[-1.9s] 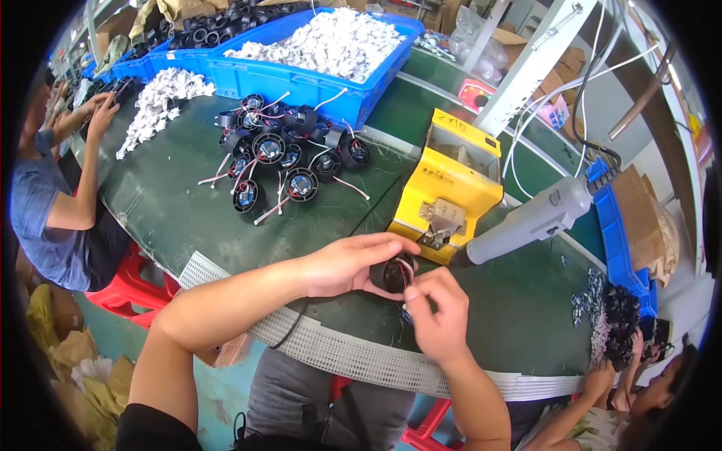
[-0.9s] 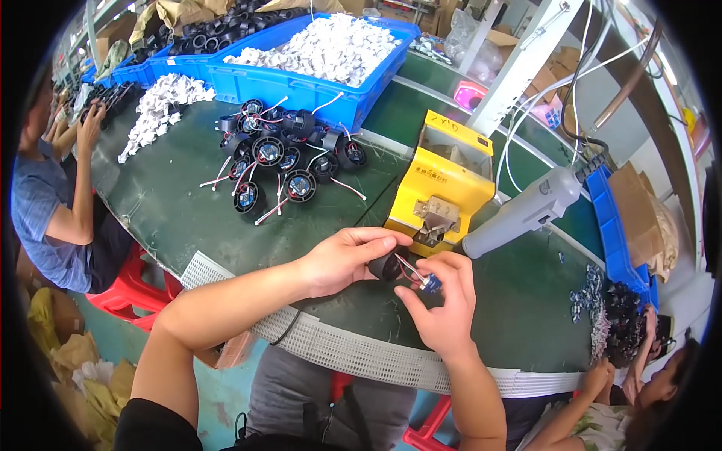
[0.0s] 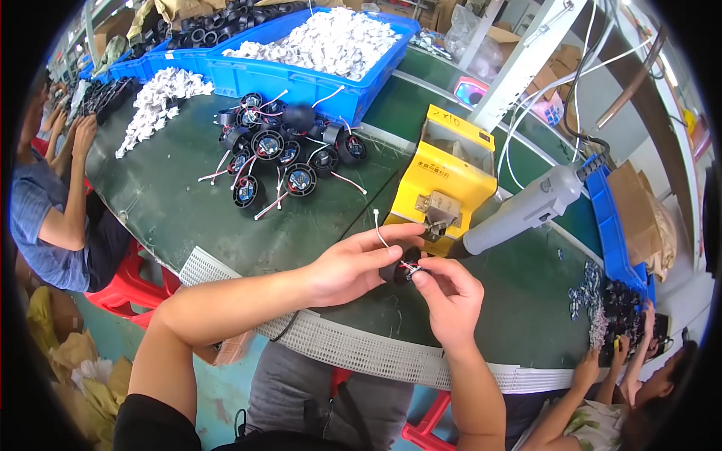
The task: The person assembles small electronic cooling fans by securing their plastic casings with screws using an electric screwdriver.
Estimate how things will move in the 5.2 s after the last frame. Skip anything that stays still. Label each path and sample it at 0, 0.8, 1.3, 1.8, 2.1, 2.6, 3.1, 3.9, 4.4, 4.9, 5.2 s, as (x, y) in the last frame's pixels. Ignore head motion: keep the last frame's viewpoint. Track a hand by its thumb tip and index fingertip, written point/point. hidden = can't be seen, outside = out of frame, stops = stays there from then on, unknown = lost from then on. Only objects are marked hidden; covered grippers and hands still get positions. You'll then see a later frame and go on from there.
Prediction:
grey electric screwdriver: (522, 212) (522, 212) (518, 212) (515, 164) (524, 209) (495, 220) (479, 218) (526, 188) stops
round black fan with wires: hidden hidden hidden hidden hidden (530, 305) (530, 305) (547, 290) (390, 266) (395, 268) (388, 263)
left hand: (396, 249)/(420, 227) (412, 286)/(431, 239) (402, 277)/(416, 266) (400, 264)/(411, 257) (400, 262)/(410, 256) (398, 261)/(410, 258) (397, 260)/(408, 258) (393, 247)/(394, 236) (396, 253)/(422, 240) (396, 246)/(415, 245) (387, 230)/(407, 251)
right hand: (416, 276)/(421, 262) (403, 279)/(422, 262) (470, 230)/(497, 205) (468, 163)/(492, 148) (469, 198)/(498, 176) (430, 223)/(458, 194) (418, 228)/(441, 197) (533, 287)/(572, 277) (397, 277)/(433, 215) (417, 276)/(414, 270) (402, 284)/(406, 283)

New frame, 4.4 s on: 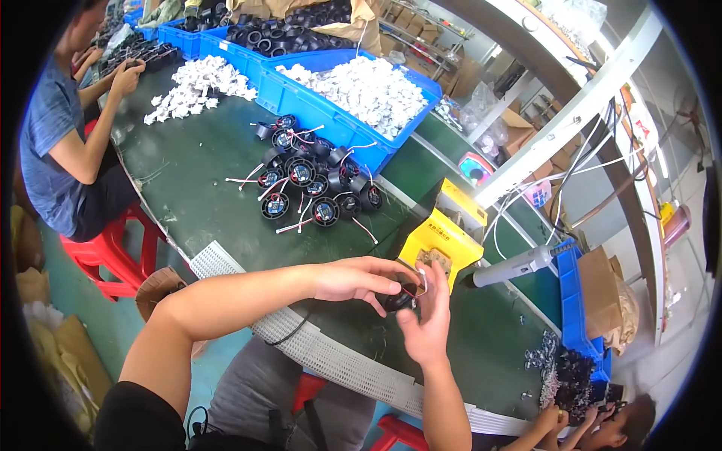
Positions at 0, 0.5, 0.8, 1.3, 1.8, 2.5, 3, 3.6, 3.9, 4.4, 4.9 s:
grey electric screwdriver: (511, 267) (511, 267) (511, 267) (511, 267) (511, 267) (511, 267) (511, 267) (505, 257) (530, 260) (494, 264) (469, 273)
round black fan with wires: (398, 297) (397, 300) (391, 295) (385, 302) (387, 310) (402, 297) (401, 297) (383, 301) stops
left hand: (401, 288)/(418, 283) (398, 283)/(411, 286) (392, 269)/(401, 290) (395, 280)/(393, 298) (396, 286)/(401, 300) (396, 282)/(412, 278) (397, 286)/(414, 280) (386, 301)/(396, 294) stops
right hand: (397, 308)/(432, 265) (409, 311)/(406, 306) (393, 316)/(396, 316) (387, 317)/(398, 320) (393, 307)/(402, 308) (401, 303)/(408, 289) (395, 303)/(408, 292) (476, 266)/(495, 257) (497, 250)/(521, 241) (463, 257)/(490, 245) (434, 271)/(460, 254)

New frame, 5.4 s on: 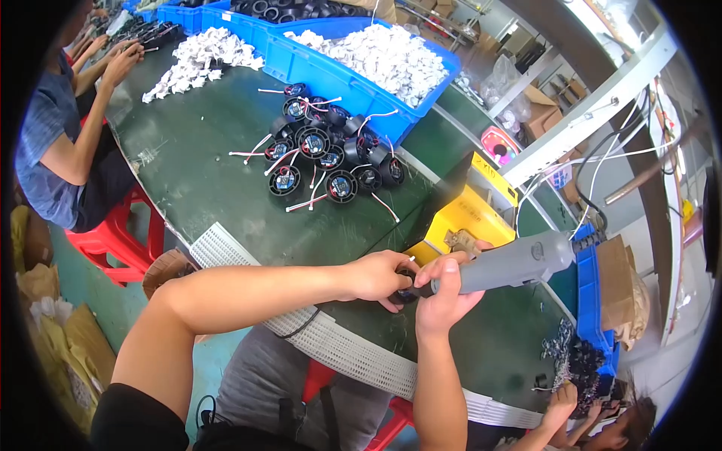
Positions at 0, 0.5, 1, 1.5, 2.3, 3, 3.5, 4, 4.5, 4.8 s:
grey electric screwdriver: (502, 266) (512, 256) (550, 253) stops
round black fan with wires: hidden (517, 327) (517, 327) (506, 326) (507, 320) (516, 344) (442, 293) (437, 268) (426, 281) (415, 295)
pile of black wired fans: (327, 144) (327, 144) (326, 142) (329, 140) (254, 108) stops
left hand: (415, 281)/(418, 282) (359, 188)/(379, 149) (348, 191)/(355, 171) (394, 201)/(393, 183) (408, 187)/(414, 170) (441, 364)/(475, 305) (431, 315)/(459, 271) (427, 278)/(437, 262) (419, 243)/(423, 280) (423, 262)/(426, 285)
right hand: (451, 260)/(482, 238) (464, 254)/(491, 233) (517, 304)/(532, 298) (493, 324)/(508, 312) (488, 319)/(503, 309) (450, 323)/(491, 304) (461, 287)/(465, 270) (458, 279)/(457, 266) (411, 301)/(423, 304) (414, 291)/(421, 293)

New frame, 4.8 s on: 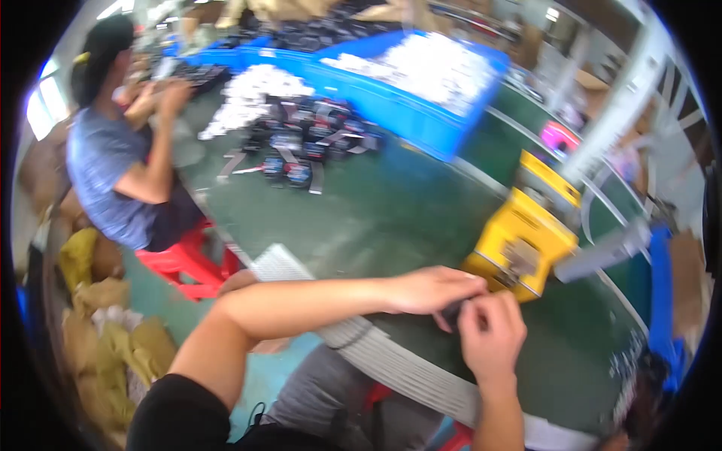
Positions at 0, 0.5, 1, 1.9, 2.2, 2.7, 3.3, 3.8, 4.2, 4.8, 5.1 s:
grey electric screwdriver: (601, 254) (601, 254) (601, 254) (604, 254) (623, 257) (590, 265) (565, 275) (561, 274) (604, 258) stops
round black fan with wires: (457, 312) (481, 287) (471, 298) (472, 302) (472, 301) (474, 300) (474, 300) (474, 301) (404, 144) stops
round black fan with wires: hidden hidden (584, 325) (584, 325) (584, 325) (584, 325) (584, 325) (584, 325) (600, 332) (495, 317) (484, 299)
left hand: (483, 278)/(488, 301) (486, 257)/(505, 270) (478, 270)/(499, 278) (478, 299)/(493, 290) (476, 299)/(487, 291) (476, 296)/(485, 292) (477, 295)/(483, 297) (480, 295)/(486, 296) (416, 185)/(404, 141) (483, 330)/(514, 300) (481, 299)/(506, 281)
right hand: (473, 308)/(480, 310) (493, 311)/(507, 298) (475, 305)/(487, 293) (569, 268)/(604, 259) (576, 242)/(620, 226) (547, 255)/(587, 235) (517, 269)/(556, 243) (509, 276)/(544, 245) (595, 324)/(617, 322) (470, 334)/(511, 318) (508, 298)/(519, 281)

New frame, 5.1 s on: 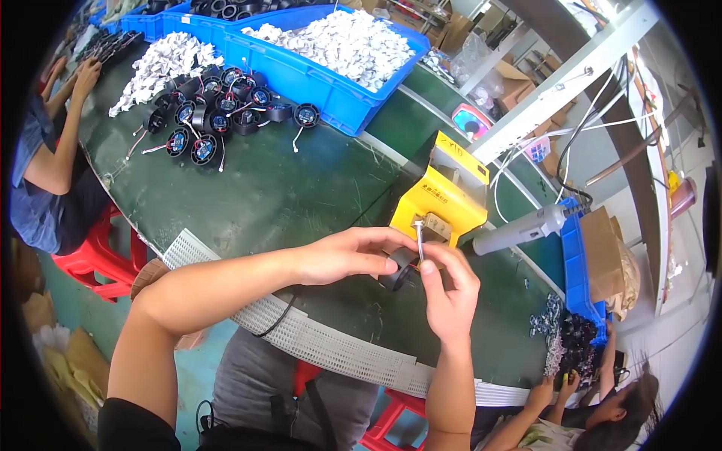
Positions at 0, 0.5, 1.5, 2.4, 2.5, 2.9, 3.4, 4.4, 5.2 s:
grey electric screwdriver: (520, 230) (520, 230) (520, 230) (520, 230) (520, 230) (520, 230) (544, 236) (494, 253) (475, 243)
round black fan with wires: (398, 268) (388, 264) (383, 269) (395, 263) (398, 263) (395, 272) (381, 272) stops
left hand: (394, 269)/(417, 250) (389, 254)/(405, 243) (391, 243)/(398, 253) (388, 250)/(413, 241) (390, 252)/(414, 240) (397, 280)/(412, 252) (384, 271)/(397, 259) (384, 264)/(395, 260) (385, 265)/(394, 260)
right hand: (421, 266)/(431, 249) (405, 271)/(408, 252) (388, 272)/(401, 264) (399, 273)/(403, 260) (395, 274)/(405, 260) (415, 266)/(421, 260) (510, 222)/(532, 212) (442, 239)/(472, 217) (422, 238)/(450, 212)

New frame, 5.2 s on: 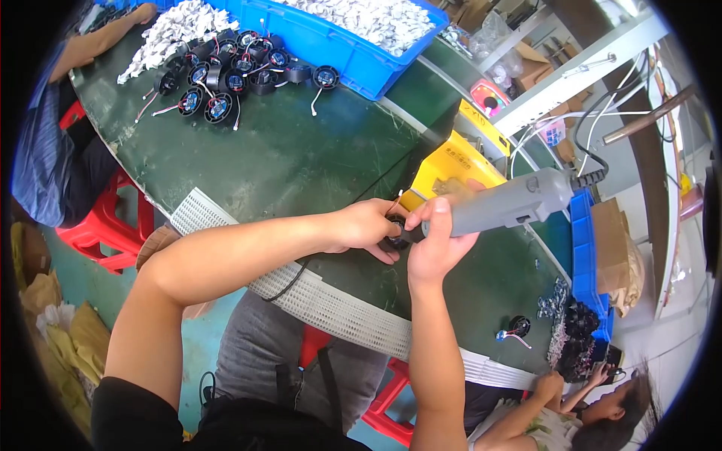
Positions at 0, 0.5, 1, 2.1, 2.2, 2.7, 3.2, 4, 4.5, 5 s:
grey electric screwdriver: (496, 207) (537, 205) stops
round black fan with wires: (396, 232) (321, 86) stops
round black fan with wires: (519, 326) (521, 323) (414, 299) (409, 214) (409, 216) (406, 217) (412, 224) (414, 202) (421, 222) (418, 225)
left hand: (399, 230)/(408, 226) (339, 108)/(325, 60) (418, 260)/(419, 278) (402, 185)/(411, 198) (400, 186)/(409, 200) (400, 191)/(404, 198) (409, 221)/(431, 209) (404, 192)/(427, 188) (407, 216)/(434, 196) (418, 241)/(432, 205)
right hand: (442, 199)/(470, 176) (515, 307)/(539, 308) (398, 299)/(430, 263) (429, 233)/(420, 232) (424, 234)/(418, 236) (422, 235)/(423, 242) (415, 236)/(417, 237) (438, 232)/(445, 219) (418, 238)/(427, 227) (413, 237)/(428, 221)

